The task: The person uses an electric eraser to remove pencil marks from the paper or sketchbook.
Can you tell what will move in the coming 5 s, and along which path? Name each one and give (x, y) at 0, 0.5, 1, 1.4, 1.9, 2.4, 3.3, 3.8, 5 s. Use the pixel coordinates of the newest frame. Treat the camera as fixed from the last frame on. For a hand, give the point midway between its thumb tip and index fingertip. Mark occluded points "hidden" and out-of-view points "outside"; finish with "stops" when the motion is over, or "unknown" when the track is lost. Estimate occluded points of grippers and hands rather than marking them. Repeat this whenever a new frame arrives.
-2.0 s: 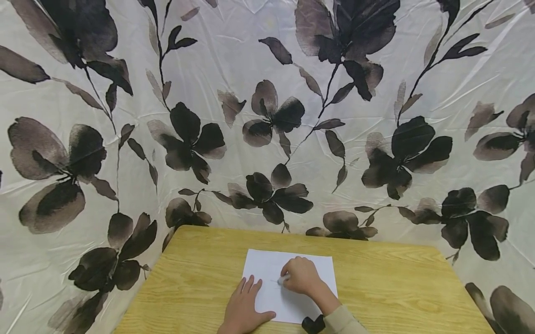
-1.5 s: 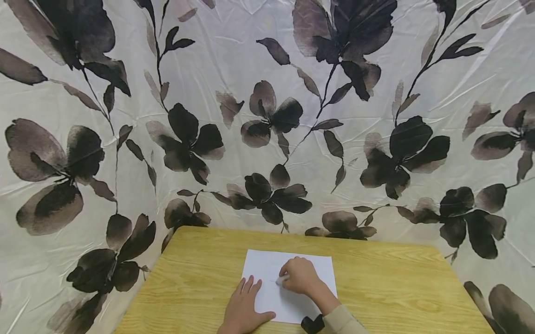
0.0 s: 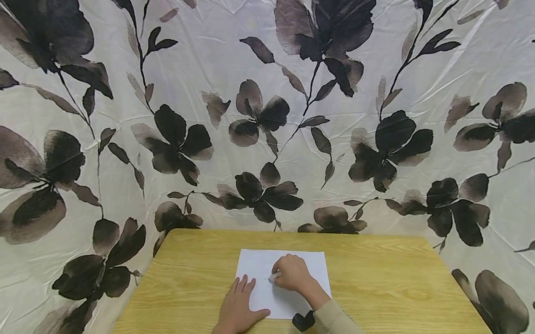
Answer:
white electric eraser: (275, 276) (274, 275) (271, 276) (270, 275) (272, 276) (273, 275) (272, 275) (274, 275) (303, 286)
right hand: (266, 274) (265, 273) (263, 273) (261, 274) (263, 274) (264, 274) (263, 274) (265, 274) (295, 284)

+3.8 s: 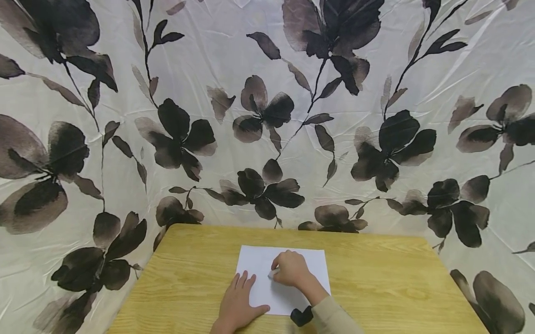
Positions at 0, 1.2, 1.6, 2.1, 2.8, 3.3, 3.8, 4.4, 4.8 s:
white electric eraser: (274, 272) (303, 283) (302, 283) (302, 282) (299, 283) stops
right hand: (266, 270) (295, 281) (294, 281) (293, 281) (291, 280) stops

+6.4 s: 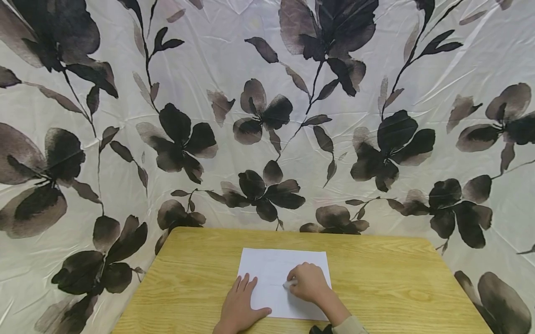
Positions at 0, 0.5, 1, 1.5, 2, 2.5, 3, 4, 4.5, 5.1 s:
white electric eraser: (290, 283) (288, 284) (288, 284) (286, 284) (284, 283) (280, 283) (279, 283) (286, 282) (282, 283) (283, 278)
right hand: (283, 281) (281, 281) (279, 281) (277, 282) (275, 280) (273, 281) (271, 281) (279, 280) (273, 281) (276, 276)

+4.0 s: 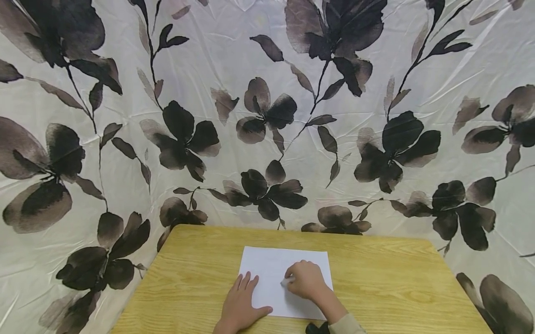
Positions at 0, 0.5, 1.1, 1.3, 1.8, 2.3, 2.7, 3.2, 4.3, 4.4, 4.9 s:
white electric eraser: (288, 281) (283, 282) (285, 277) (294, 277) (313, 277) (338, 272) (360, 267) (379, 265) (406, 265) (406, 265) (406, 270)
right hand: (280, 279) (274, 280) (277, 276) (289, 276) (307, 275) (328, 271) (349, 266) (368, 263) (395, 264) (396, 264) (396, 269)

